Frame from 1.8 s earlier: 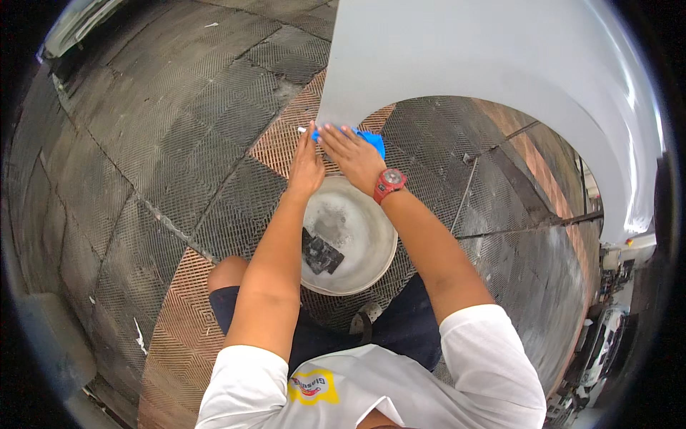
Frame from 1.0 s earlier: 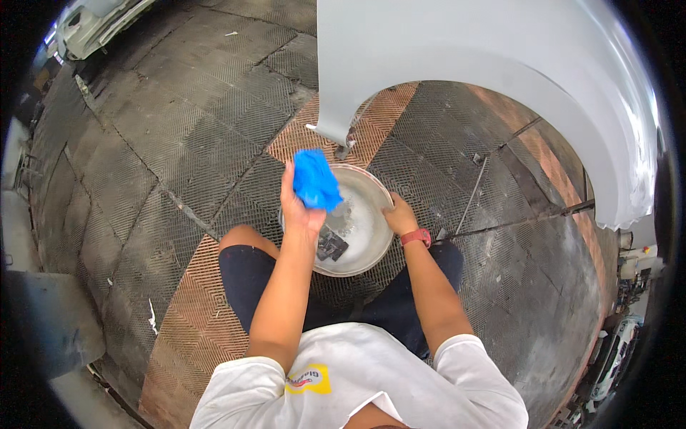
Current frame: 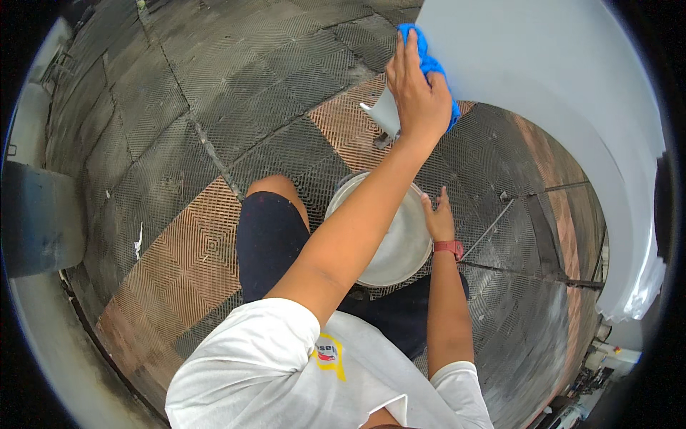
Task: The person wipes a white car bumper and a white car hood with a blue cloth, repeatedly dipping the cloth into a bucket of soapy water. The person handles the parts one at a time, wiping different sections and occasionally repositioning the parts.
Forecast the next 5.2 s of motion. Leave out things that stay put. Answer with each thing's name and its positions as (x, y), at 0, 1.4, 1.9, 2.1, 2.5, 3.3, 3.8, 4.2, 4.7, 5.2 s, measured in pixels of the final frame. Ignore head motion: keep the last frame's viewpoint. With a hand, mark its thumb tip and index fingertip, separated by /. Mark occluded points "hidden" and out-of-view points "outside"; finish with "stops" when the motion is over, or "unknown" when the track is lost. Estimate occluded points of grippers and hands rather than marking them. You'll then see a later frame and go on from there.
blue cloth: (431, 69) (392, 145) (367, 121) (371, 120) (367, 128) (409, 121) (541, 183) (581, 304) (463, 263) (629, 218)
white bucket of soapy water: (383, 232) (377, 231) (375, 231) (376, 233) (377, 233) (372, 231) (361, 239) (357, 206) (391, 239) (391, 239)
left hand: (431, 75)/(409, 35) (385, 136)/(376, 121) (363, 104)/(350, 100) (360, 101)/(349, 99) (352, 111)/(365, 106) (380, 101)/(393, 103) (527, 130)/(556, 145) (595, 299)/(593, 270) (478, 259)/(475, 249) (537, 121)/(548, 153)
right hand: (423, 196)/(445, 188) (409, 204)/(420, 200) (410, 204)/(421, 203) (411, 205)/(422, 204) (410, 205)/(420, 204) (407, 203)/(417, 203) (395, 193)/(406, 194) (404, 192)/(419, 189) (483, 265)/(480, 243) (607, 201)/(642, 212)

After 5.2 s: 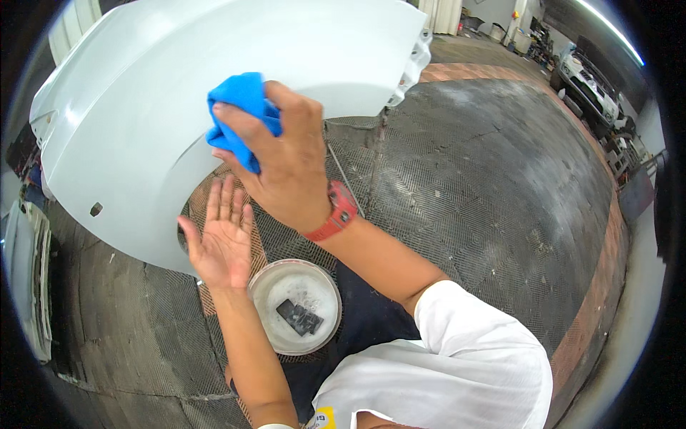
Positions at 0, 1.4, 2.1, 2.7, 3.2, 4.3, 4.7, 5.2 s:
blue cloth: (242, 116) (425, 32) (412, 142) (413, 108) (392, 116) (414, 30) (400, 132) (183, 304)
left hand: (178, 214)/(220, 180) (164, 208)/(219, 159) (167, 214)/(216, 165) (163, 212)/(215, 161) (162, 214)/(213, 165) (254, 310)/(246, 303) (251, 305)/(245, 295) (175, 307)/(171, 291)
right hand: (228, 152)/(220, 111) (422, 3)/outside (416, 125)/(420, 98) (418, 96)/(427, 64) (402, 107)/(423, 83) (425, 20)/outside (403, 124)/(411, 93) (285, 273)/(277, 241)

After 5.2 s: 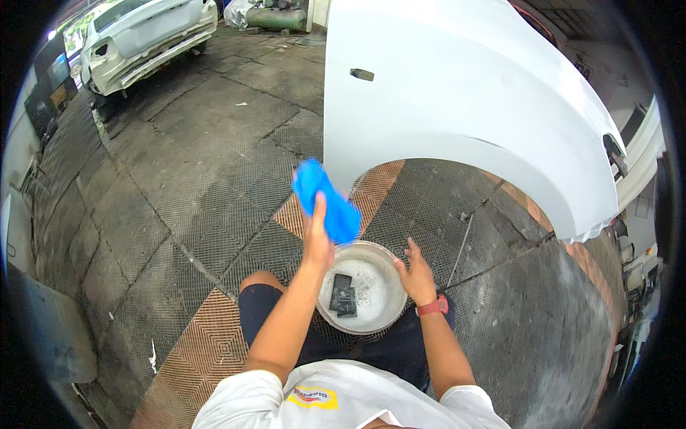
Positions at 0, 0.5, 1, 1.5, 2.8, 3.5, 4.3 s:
blue cloth: (327, 202) (460, 38) (372, 136) (328, 188) (305, 140) (315, 46) (317, 183)
left hand: (324, 197)/(324, 183) (484, 56)/(490, 26) (344, 44)/(319, 21) (333, 192)/(320, 182) (294, 109)/(302, 111) (323, 32)/(307, 33) (315, 190)/(315, 181)
right hand: (394, 264)/(412, 240) (390, 273)/(405, 258) (391, 276)/(406, 261) (391, 276)/(407, 260) (385, 284)/(403, 264) (486, 404)/(491, 395) (402, 335)/(411, 332)

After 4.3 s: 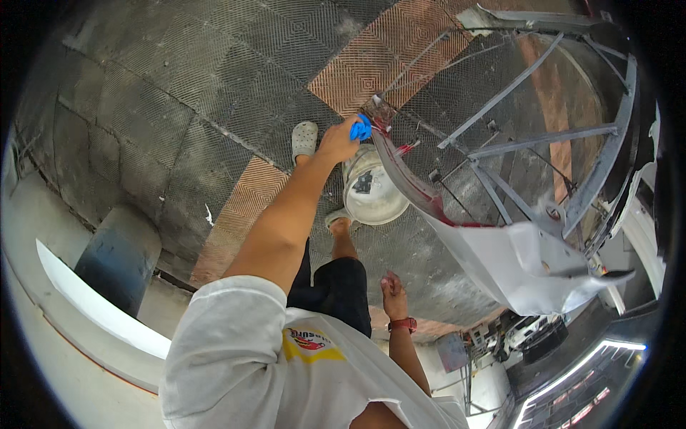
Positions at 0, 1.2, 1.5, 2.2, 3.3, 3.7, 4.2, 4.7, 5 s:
blue cloth: (361, 129) (377, 135) (398, 140) (420, 185) (587, 270) (380, 343) (517, 304) (479, 262) (495, 194)
left hand: (359, 141)/(360, 122) (393, 127)/(393, 109) (396, 155)/(402, 136) (468, 178)/(466, 140) (599, 352)/(657, 183) (400, 344)/(414, 313) (460, 188)/(452, 147) (513, 58)/(496, 60) (539, 118)/(512, 120)
right hand: (383, 282)/(390, 272) (379, 296)/(385, 288) (371, 302)/(378, 294) (372, 292)/(379, 284) (357, 301)/(362, 295) (406, 353)/(418, 319) (506, 295)/(527, 302) (454, 266)/(506, 266) (465, 237)/(526, 215)

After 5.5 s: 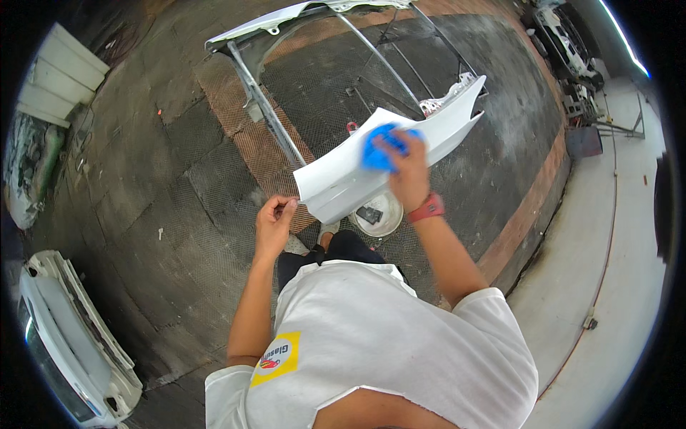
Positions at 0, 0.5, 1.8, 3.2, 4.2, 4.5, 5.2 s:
blue cloth: (384, 147) (295, 183) (370, 110) (438, 118) (451, 89) (415, 112) (410, 120)
left hand: (294, 202)/(296, 203) (295, 206)/(296, 206) (305, 217)/(305, 207) (286, 219)/(283, 216) (276, 225)/(274, 215) stops
right hand: (394, 164)/(380, 140) (318, 195)/(295, 177) (384, 115)/(374, 112) (453, 118)/(439, 109) (460, 97)/(460, 96) (428, 118)/(421, 114) (423, 123)/(414, 119)

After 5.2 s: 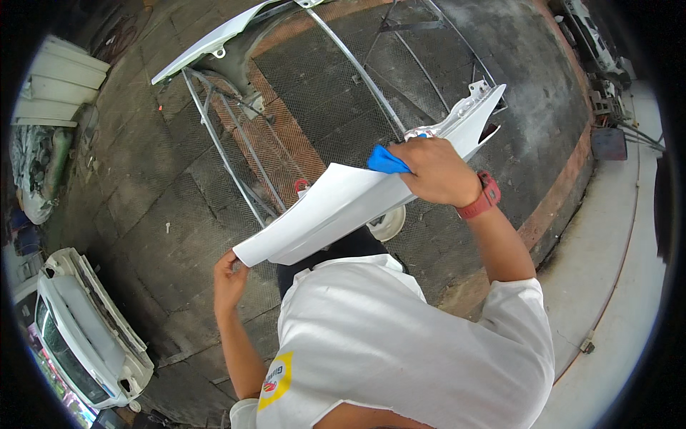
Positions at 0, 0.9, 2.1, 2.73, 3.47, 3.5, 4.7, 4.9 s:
blue cloth: (388, 160) (297, 189) (385, 286) (458, 320) (506, 263) (507, 260) (575, 198) (587, 200)
left hand: (249, 261)/(248, 251) (253, 257)/(251, 252) (319, 322)/(321, 293) (455, 311)/(455, 309) (484, 222)/(479, 214) (487, 227)/(484, 212) (580, 205)/(576, 204) (580, 187)/(577, 188)
right hand: (405, 165)/(395, 157) (313, 189)/(302, 177) (403, 291)/(402, 264) (452, 335)/(461, 324) (534, 279)/(533, 272) (536, 271)/(534, 264) (583, 179)/(576, 178) (604, 193)/(598, 192)

